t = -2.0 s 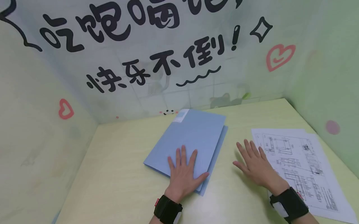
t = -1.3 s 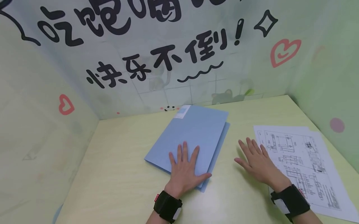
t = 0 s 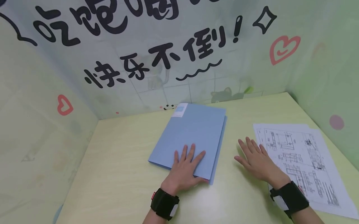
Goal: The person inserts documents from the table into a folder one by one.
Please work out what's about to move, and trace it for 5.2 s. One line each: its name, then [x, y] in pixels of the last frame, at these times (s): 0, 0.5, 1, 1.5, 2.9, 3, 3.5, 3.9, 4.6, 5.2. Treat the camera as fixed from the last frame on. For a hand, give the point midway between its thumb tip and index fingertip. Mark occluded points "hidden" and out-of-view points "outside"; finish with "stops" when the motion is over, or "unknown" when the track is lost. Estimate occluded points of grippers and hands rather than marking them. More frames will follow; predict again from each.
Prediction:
blue folder: [191, 142] [194, 142] [201, 144] [210, 147] [203, 152] [201, 152] [192, 154] [190, 154] [191, 156] [192, 157]
left hand: [203, 164] [209, 161] [219, 160] [226, 160] [175, 146] [168, 148] [137, 149] [131, 156] [153, 158] [163, 159]
right hand: [232, 148] [232, 150] [230, 152] [224, 158] [226, 162] unknown

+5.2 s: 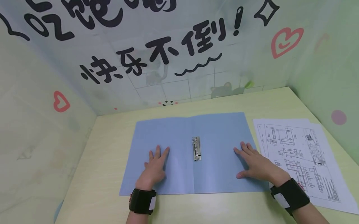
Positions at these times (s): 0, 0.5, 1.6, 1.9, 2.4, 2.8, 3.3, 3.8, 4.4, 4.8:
left hand: [163, 156] [177, 159] unknown

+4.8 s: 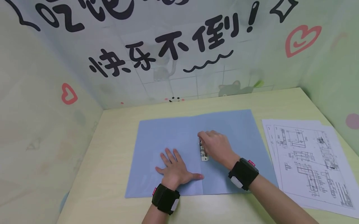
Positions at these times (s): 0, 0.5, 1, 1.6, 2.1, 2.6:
right hand: [196, 137] [195, 139] [199, 140] [218, 132] [253, 131] [284, 138]

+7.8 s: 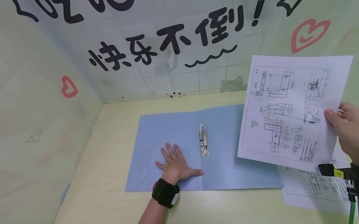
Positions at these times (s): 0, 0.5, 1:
sheet with black technical drawing: [292, 112] [256, 126] [241, 135]
right hand: [313, 102] [276, 112] [257, 120]

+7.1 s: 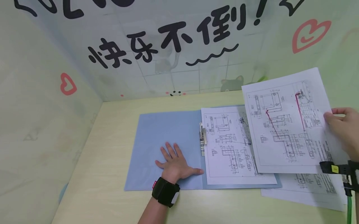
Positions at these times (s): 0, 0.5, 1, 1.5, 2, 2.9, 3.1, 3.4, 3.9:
drawing sheet with red marks: [291, 124] [260, 126] [240, 132] [234, 136] [234, 139] [234, 141] stops
right hand: [316, 113] [282, 114] [261, 119] [253, 124] [252, 130] [254, 134] [255, 134] [275, 133] [309, 145]

